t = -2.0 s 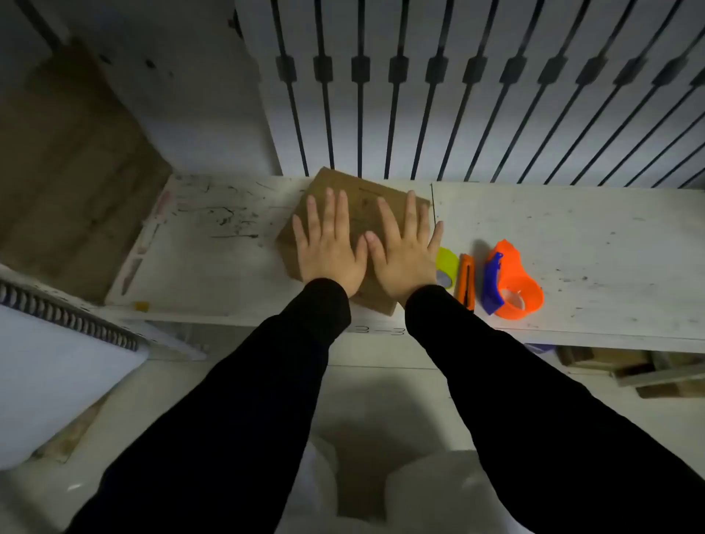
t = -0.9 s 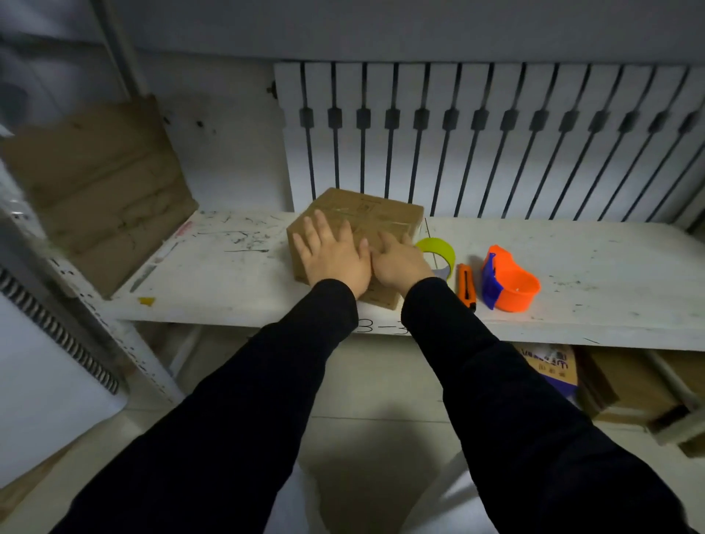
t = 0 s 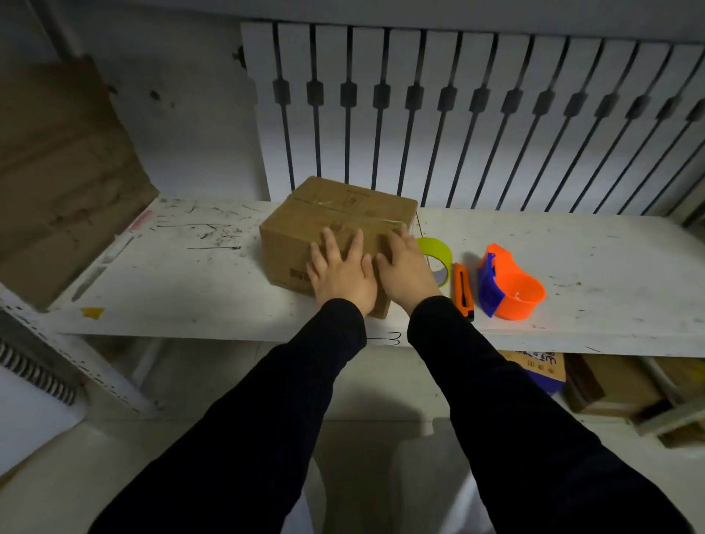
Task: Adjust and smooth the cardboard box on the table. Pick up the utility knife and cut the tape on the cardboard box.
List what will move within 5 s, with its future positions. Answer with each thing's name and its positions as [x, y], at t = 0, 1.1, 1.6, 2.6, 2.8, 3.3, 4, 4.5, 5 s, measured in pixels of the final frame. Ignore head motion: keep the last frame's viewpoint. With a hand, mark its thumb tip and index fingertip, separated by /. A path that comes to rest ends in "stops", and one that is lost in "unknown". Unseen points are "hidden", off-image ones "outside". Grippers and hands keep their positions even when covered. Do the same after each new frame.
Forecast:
brown cardboard box: [338, 238] [352, 239] [354, 239] [357, 241] [358, 240] [352, 248] stops
yellow tape roll: [434, 261] [374, 316] [359, 307] [354, 305] stops
orange utility knife: [463, 291] [463, 291] [463, 291] [463, 291] [463, 291] [463, 291] [461, 279] [436, 242] [424, 254]
left hand: [367, 253]/[356, 229] [328, 268]/[336, 239] [315, 270]/[308, 234] [351, 256]/[331, 232] [352, 252]/[331, 230] [435, 265]/[420, 230] [437, 288]/[429, 241] [435, 252]/[426, 235] [422, 251]/[427, 232]
right hand: [378, 253]/[384, 232] [364, 270]/[354, 252] [387, 270]/[382, 252] [356, 260]/[373, 236] [365, 253]/[380, 233] [447, 286]/[462, 268] [454, 292]/[459, 294] [433, 264]/[422, 259] [428, 255]/[422, 270]

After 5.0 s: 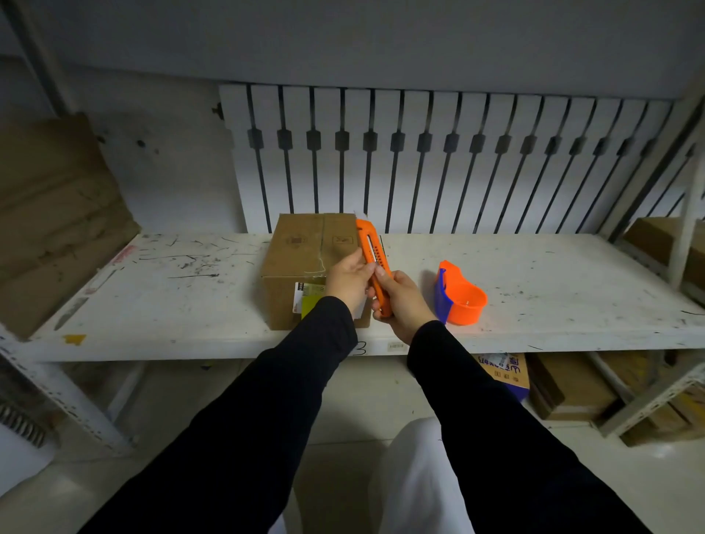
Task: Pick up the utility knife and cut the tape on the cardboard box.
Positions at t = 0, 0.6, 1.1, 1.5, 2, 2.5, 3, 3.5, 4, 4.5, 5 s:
yellow tape roll: [312, 303] [312, 303] [312, 303] [316, 318] [314, 319] [318, 337] stops
orange utility knife: [374, 266] [369, 275] [351, 275] [323, 252] [283, 251] [284, 258] [292, 260] [298, 253] [324, 299] [327, 300] [321, 298]
left hand: [370, 263]/[375, 247] [368, 270]/[369, 254] [357, 269]/[357, 254] [308, 293]/[308, 277] [331, 300]/[316, 300] [325, 311]/[323, 312] [314, 303]/[317, 307] [310, 303]/[316, 302] [309, 305]/[319, 309] [305, 305]/[317, 308] [310, 304]/[314, 305]
right hand: [376, 266]/[372, 278] [375, 268]/[370, 284] [362, 272]/[353, 282] [347, 260]/[347, 272] [314, 264]/[320, 276] [312, 267]/[320, 278] [314, 266]/[320, 274] [323, 265]/[322, 253] [359, 300]/[351, 291] [368, 292]/[360, 290] [368, 283]/[359, 285]

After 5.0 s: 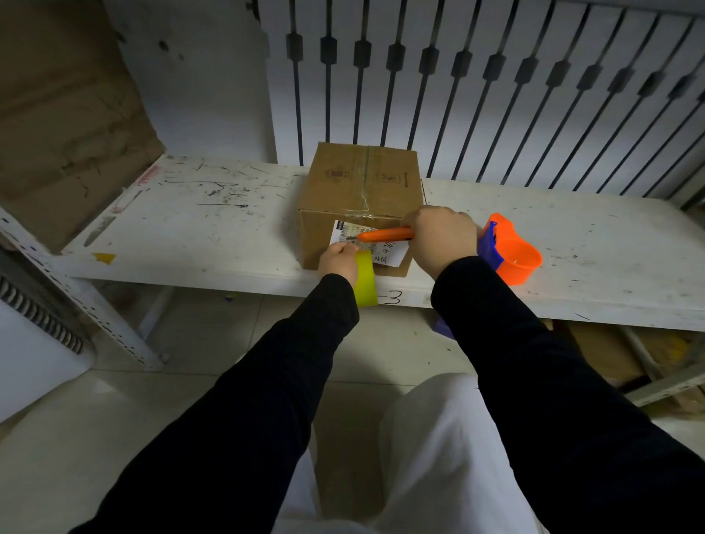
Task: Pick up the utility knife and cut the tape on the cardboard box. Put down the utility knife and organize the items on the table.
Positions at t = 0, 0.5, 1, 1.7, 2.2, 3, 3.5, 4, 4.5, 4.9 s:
yellow tape roll: [363, 279] [368, 291] [368, 300] [420, 289] [452, 275] [434, 245] [461, 250] [446, 252] stops
orange utility knife: [394, 235] [386, 241] [398, 248] [471, 242] [478, 263] [480, 256] [479, 249] stops
left hand: [351, 246]/[353, 247] [354, 253]/[359, 259] [359, 267]/[360, 268] [429, 254]/[425, 257] [473, 280]/[460, 251] [442, 267]/[464, 226] [458, 254]/[469, 223] [351, 187]/[348, 168] [352, 206]/[340, 184] [354, 212]/[340, 185]
right hand: [421, 227]/[408, 229] [406, 234]/[403, 235] [398, 260]/[412, 264] [473, 249]/[461, 246] [472, 271]/[471, 270] [474, 272]/[480, 264] [484, 258]/[477, 254] [386, 201]/[383, 190] [357, 213]/[372, 201] [358, 219]/[371, 192]

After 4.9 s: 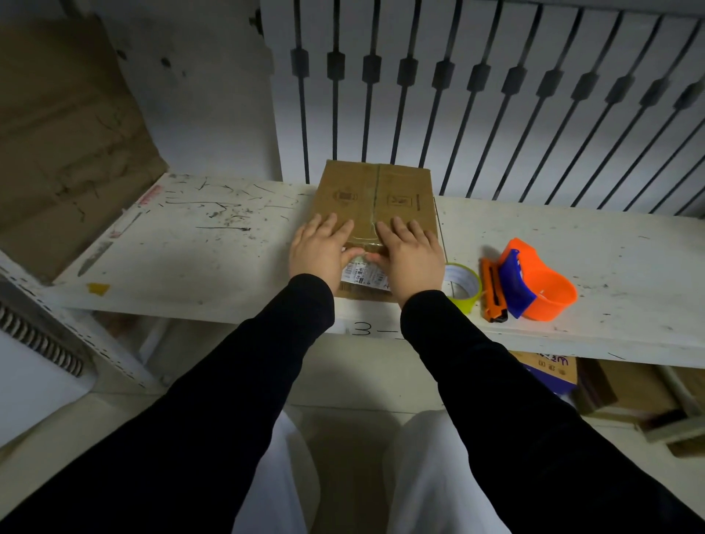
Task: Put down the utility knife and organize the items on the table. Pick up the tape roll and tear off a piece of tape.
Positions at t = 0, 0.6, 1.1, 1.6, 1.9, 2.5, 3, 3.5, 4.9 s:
brown cardboard box: [373, 224] [373, 225] [358, 229] [340, 237] [334, 239] stops
yellow tape roll: [459, 287] [459, 287] [459, 287] [459, 287] [459, 287] [459, 286] [452, 294] [461, 288] [457, 330]
left hand: [362, 245]/[348, 213] [358, 258]/[348, 214] [346, 251]/[331, 217] [329, 258]/[306, 221] [421, 274]/[414, 229] [466, 310]/[470, 281] [449, 310]/[457, 292] [462, 297]/[453, 289] [479, 290]/[456, 306]
right hand: [367, 252]/[381, 221] [361, 251]/[378, 221] [387, 262]/[411, 222] [368, 282]/[393, 227] [426, 284]/[445, 240] [487, 301]/[488, 273] [488, 309]/[490, 271] [490, 289]/[483, 282] [488, 256]/[478, 256]

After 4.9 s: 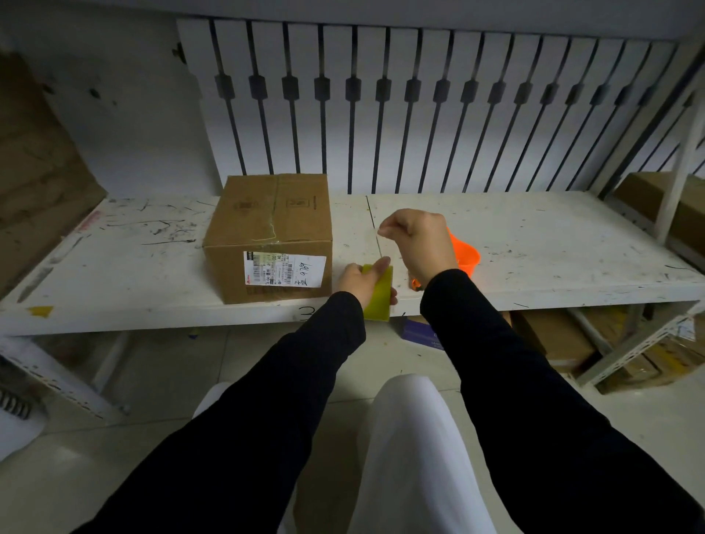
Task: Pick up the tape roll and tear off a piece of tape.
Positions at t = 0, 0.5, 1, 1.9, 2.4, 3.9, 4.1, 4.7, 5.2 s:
yellow tape roll: [377, 293] [370, 287] [380, 295] [380, 286] [369, 290] [379, 283] [385, 272] [395, 274] [441, 257]
left hand: [388, 255]/[375, 274] [391, 282]/[373, 255] [375, 231]/[377, 232] [376, 242]/[381, 232] [372, 237]/[374, 232] [379, 254]/[387, 267] [382, 256]/[390, 258] [394, 263]/[402, 262] [432, 261]/[433, 251]
right hand: [386, 225]/[381, 227] [381, 232]/[376, 232] [384, 238]/[378, 200] [397, 230]/[390, 225] [378, 245]/[385, 234] [389, 230]/[389, 232] [395, 226]/[394, 226] [391, 238]/[399, 244] [474, 224]/[450, 234]

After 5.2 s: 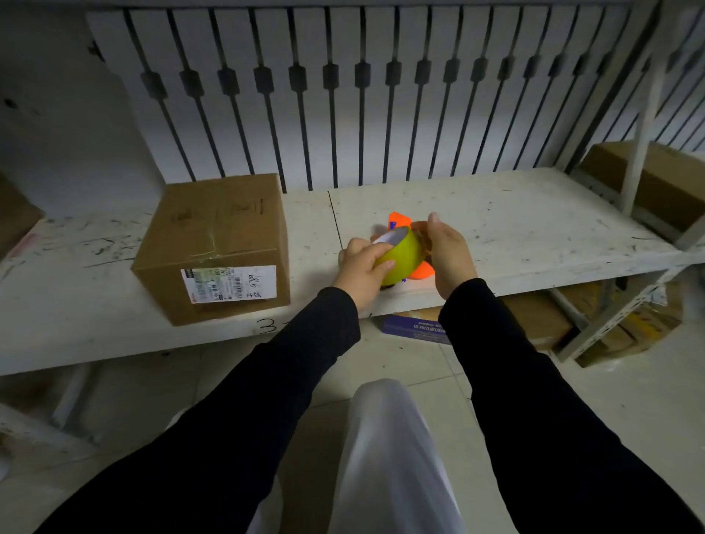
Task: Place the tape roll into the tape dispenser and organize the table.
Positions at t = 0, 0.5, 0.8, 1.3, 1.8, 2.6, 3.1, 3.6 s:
yellow tape roll: [398, 254] [446, 220] [468, 233] [454, 252] stops
orange utility knife: [359, 282] [359, 282] [359, 282] [359, 282] [401, 240] [378, 212] [374, 242] [373, 253]
left hand: [387, 261]/[389, 249] [427, 234]/[444, 231] [431, 258]/[428, 250] [422, 265]/[420, 265] [390, 272]/[371, 260] [365, 249]/[364, 249] [382, 280]/[373, 270] [372, 287]/[364, 281]
right hand: [428, 217]/[405, 229] [463, 227]/[465, 209] [474, 234]/[490, 231] [463, 247]/[479, 246] [462, 239]/[487, 228] [369, 239]/[381, 228] [375, 250]/[372, 256] [407, 269]/[398, 266]

